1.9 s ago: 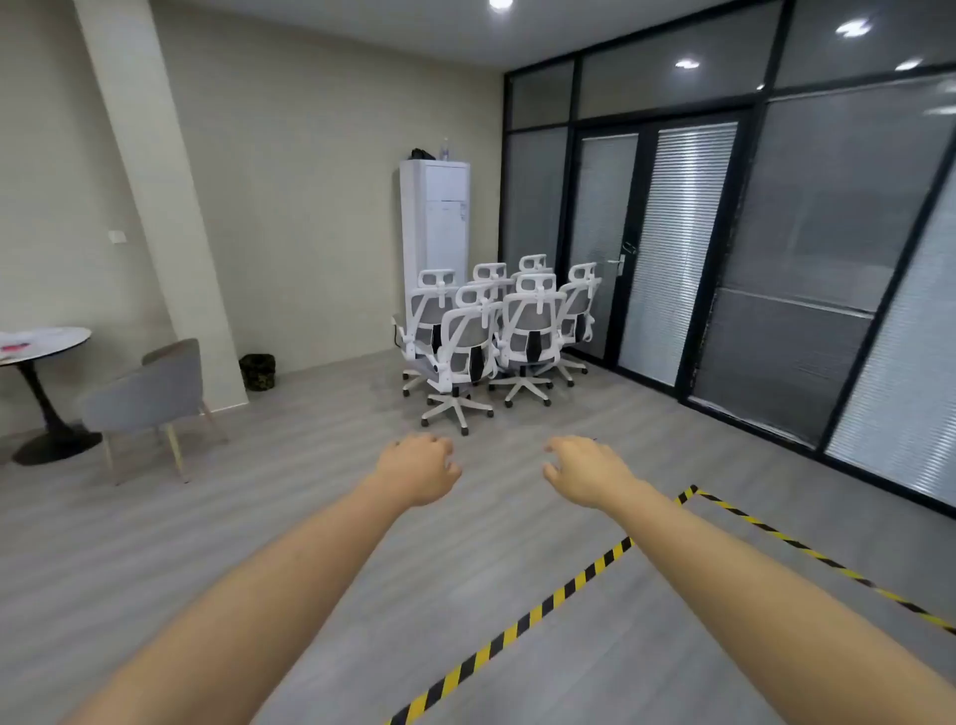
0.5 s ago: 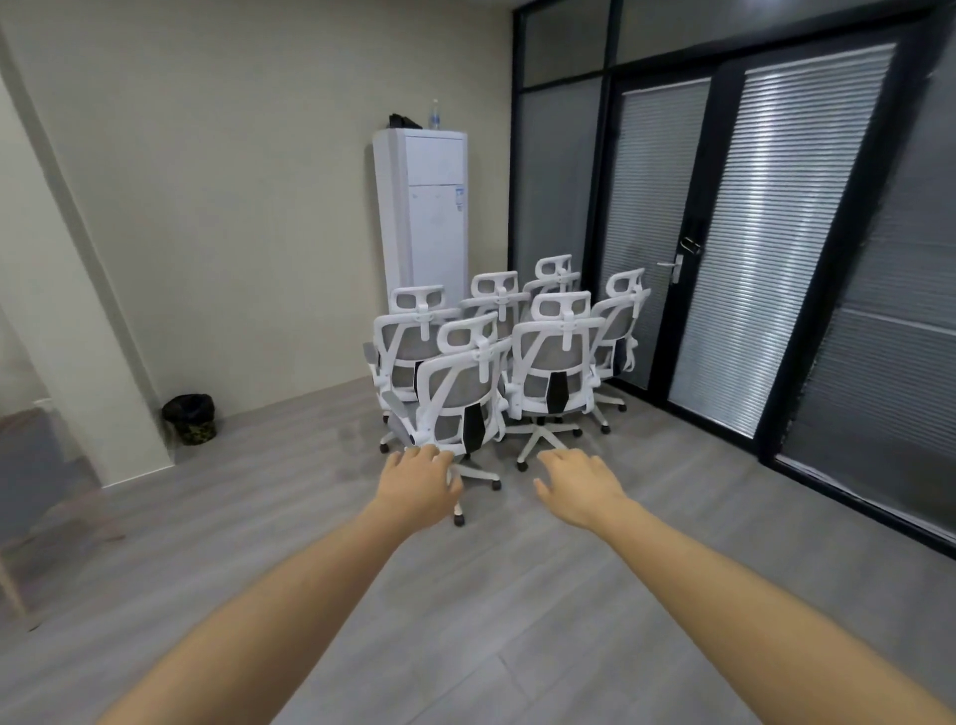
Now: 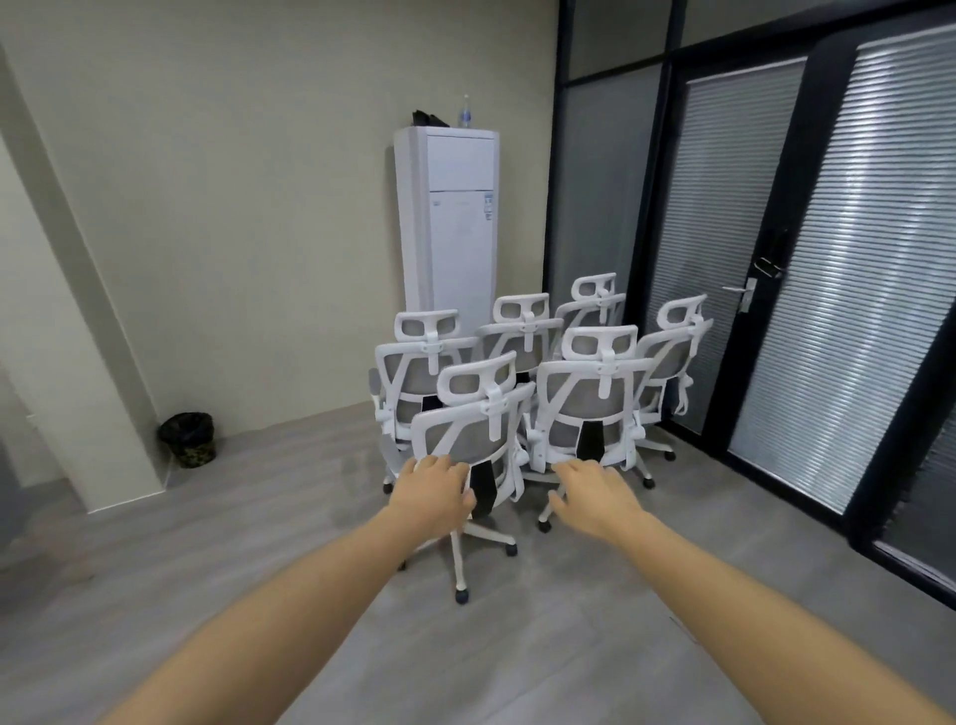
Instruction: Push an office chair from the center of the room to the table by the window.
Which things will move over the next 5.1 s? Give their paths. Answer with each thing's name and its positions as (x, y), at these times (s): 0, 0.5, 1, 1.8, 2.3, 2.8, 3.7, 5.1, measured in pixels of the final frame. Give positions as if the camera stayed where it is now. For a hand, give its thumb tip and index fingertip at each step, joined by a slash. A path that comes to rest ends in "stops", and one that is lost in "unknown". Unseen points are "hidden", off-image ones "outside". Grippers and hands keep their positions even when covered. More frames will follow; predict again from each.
white mesh office chair: (468, 456) (468, 456) (472, 465) (466, 485) (455, 517) (443, 570) outside hidden
left hand: (467, 488)/(461, 476) (479, 390)/(473, 385) (476, 356)/(470, 354) (474, 364)/(469, 376) (477, 392)/(466, 405) (485, 435)/(482, 450) (555, 645)/(556, 671) unknown
right hand: (553, 491)/(558, 477) (535, 387)/(537, 386) (511, 347)/(508, 344) (497, 357)/(499, 370) (499, 379)/(498, 394) (494, 411)/(494, 425) (513, 571)/(515, 580) unknown

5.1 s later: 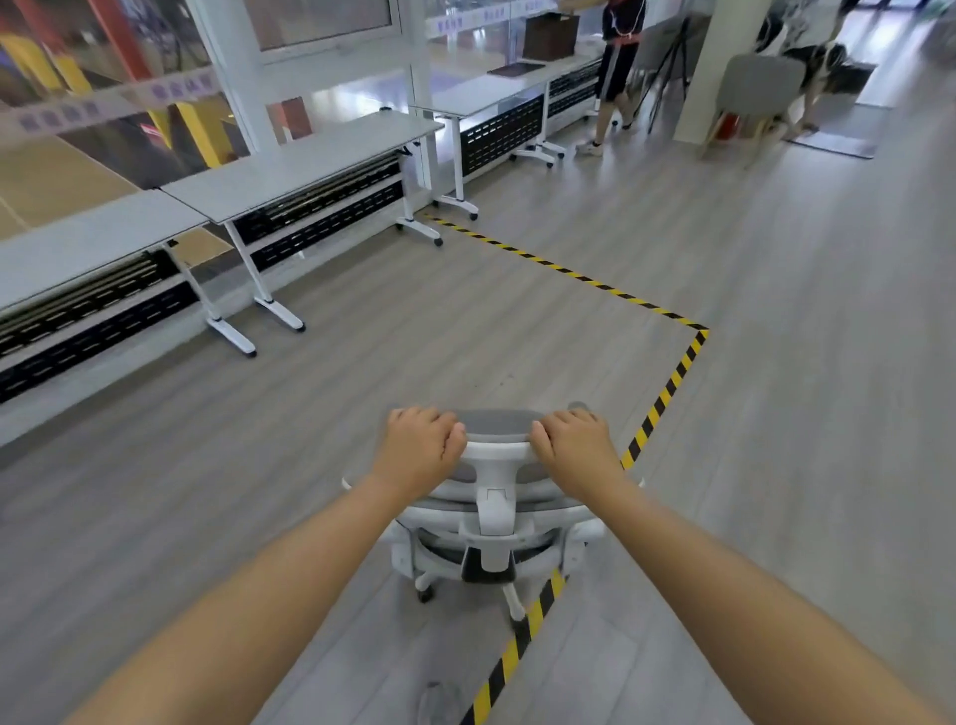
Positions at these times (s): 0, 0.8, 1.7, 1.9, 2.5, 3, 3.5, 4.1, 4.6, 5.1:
white mesh office chair: (493, 516) (404, 260) (393, 141) (396, 124) (411, 98) (399, 86) (391, 77) (411, 81) hidden hidden
left hand: (452, 422)/(443, 442) (395, 225)/(392, 243) (392, 124)/(393, 143) (397, 114)/(395, 130) (407, 85)/(407, 100) (405, 77)/(405, 93) (423, 79)/(418, 89) (475, 111)/(488, 118) (460, 199)/(482, 213) (440, 370)/(465, 403)
right hand: (544, 426)/(549, 445) (447, 220)/(454, 241) (429, 134)/(432, 146) (426, 111)/(431, 132) (432, 91)/(437, 111) (426, 91)/(429, 96) (439, 86)/(444, 95) (474, 120)/(488, 130) (419, 223)/(433, 244) (330, 413)/(329, 461)

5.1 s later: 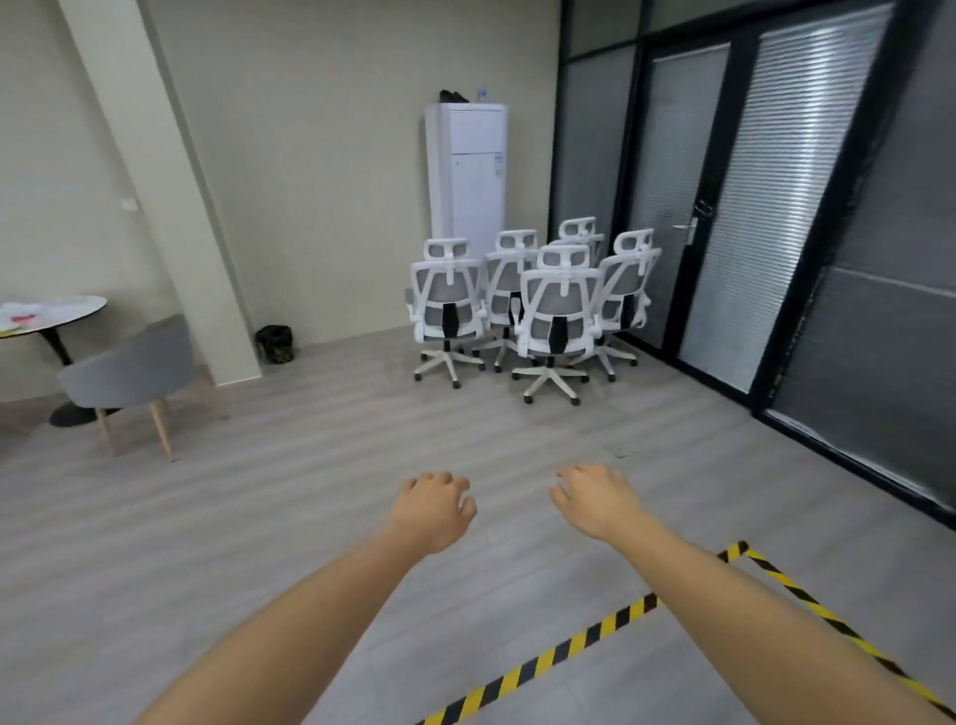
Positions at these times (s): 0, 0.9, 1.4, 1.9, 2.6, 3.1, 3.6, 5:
white mesh office chair: (557, 318) (557, 318) (557, 318) (557, 318) (557, 318) (556, 316) (556, 320) (570, 365)
left hand: (470, 497)/(464, 485) (561, 321)/(555, 322) (561, 280)/(557, 283) (572, 255)/(567, 259) (562, 240)/(559, 242) (559, 247)/(556, 252) (559, 245)/(558, 254) (591, 279)/(592, 288)
right hand: (557, 485)/(563, 478) (609, 319)/(614, 323) (599, 280)/(603, 283) (604, 254)/(604, 256) (583, 239)/(583, 240) (571, 241)/(573, 249) (572, 248)/(577, 254) (595, 275)/(597, 278)

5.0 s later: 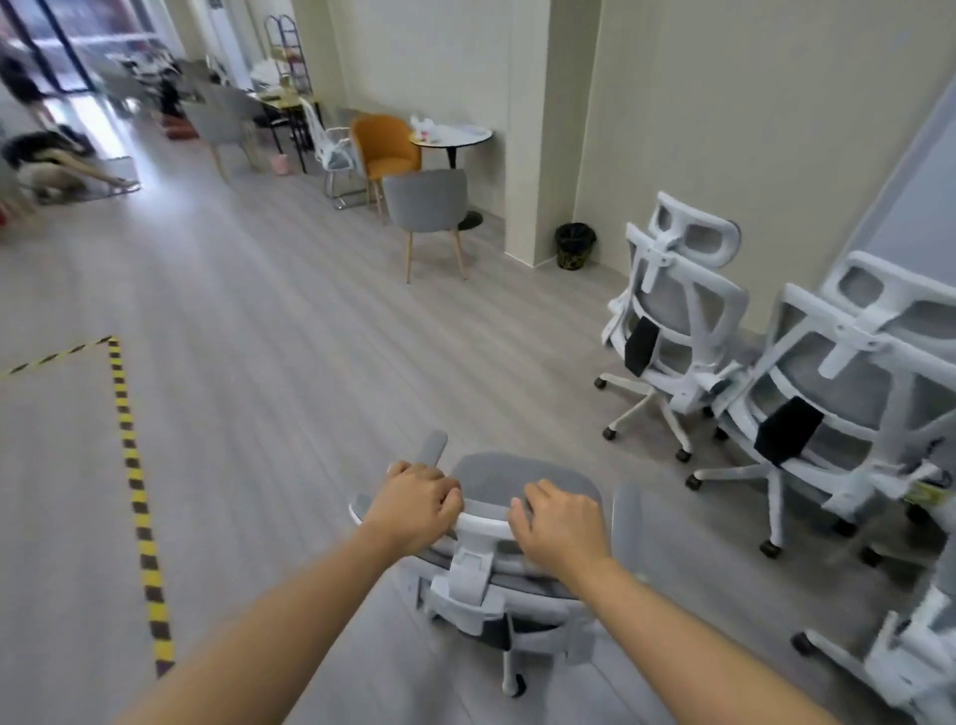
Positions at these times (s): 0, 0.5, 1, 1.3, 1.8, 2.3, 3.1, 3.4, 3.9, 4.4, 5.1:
white mesh office chair: (493, 576) (317, 656) outside outside outside outside outside outside outside outside outside
left hand: (450, 489)/(441, 506) (185, 614)/(211, 613) outside outside outside outside outside outside outside outside outside
right hand: (519, 504)/(538, 521) (284, 582)/(312, 594) outside outside outside outside outside outside outside outside outside

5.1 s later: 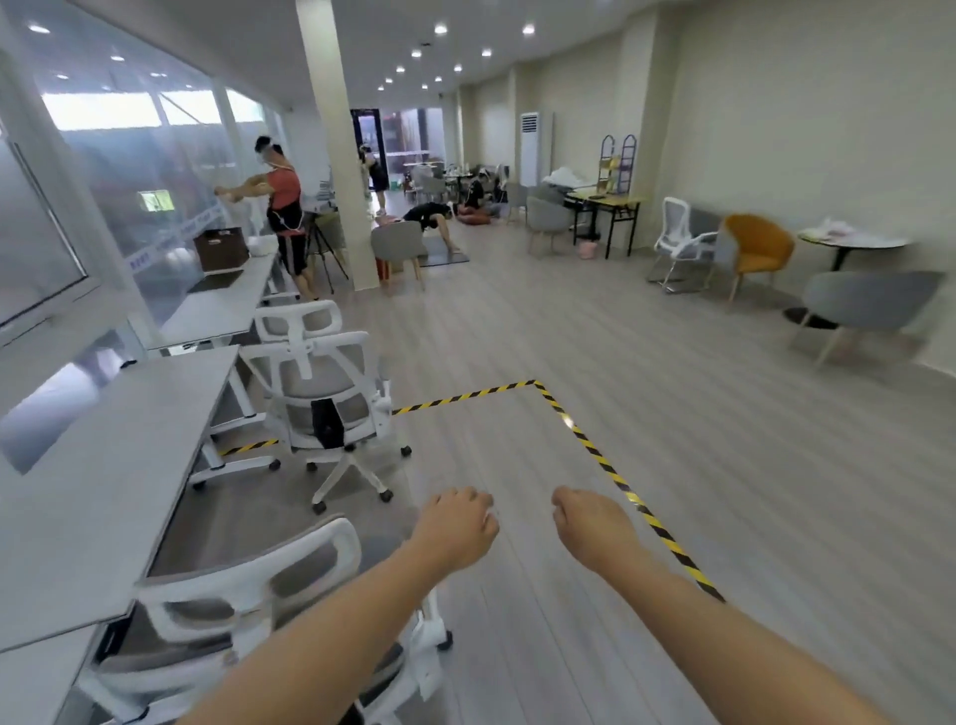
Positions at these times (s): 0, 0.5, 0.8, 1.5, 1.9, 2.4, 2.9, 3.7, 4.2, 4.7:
left hand: (490, 511)/(487, 499) outside outside outside outside unknown
right hand: (562, 504)/(566, 511) outside outside unknown

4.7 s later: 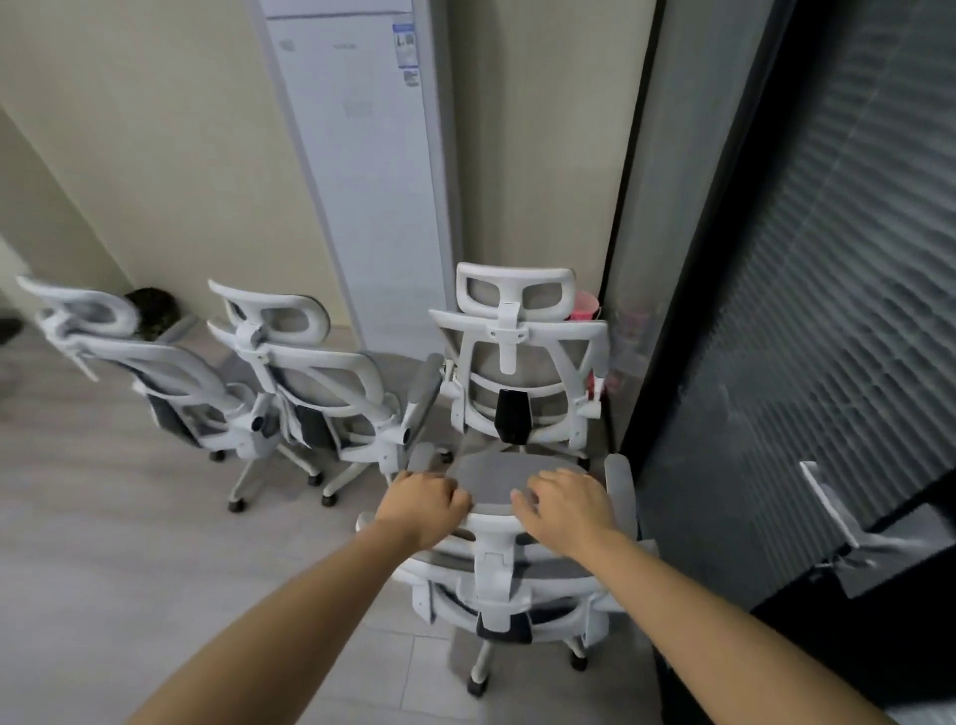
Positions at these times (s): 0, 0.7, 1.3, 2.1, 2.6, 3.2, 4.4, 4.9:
white mesh office chair: (505, 565) (428, 666) outside outside hidden hidden hidden hidden
left hand: (460, 489)/(447, 512) (283, 702)/outside outside unknown
right hand: (517, 491)/(541, 508) (360, 673)/(401, 666) outside unknown

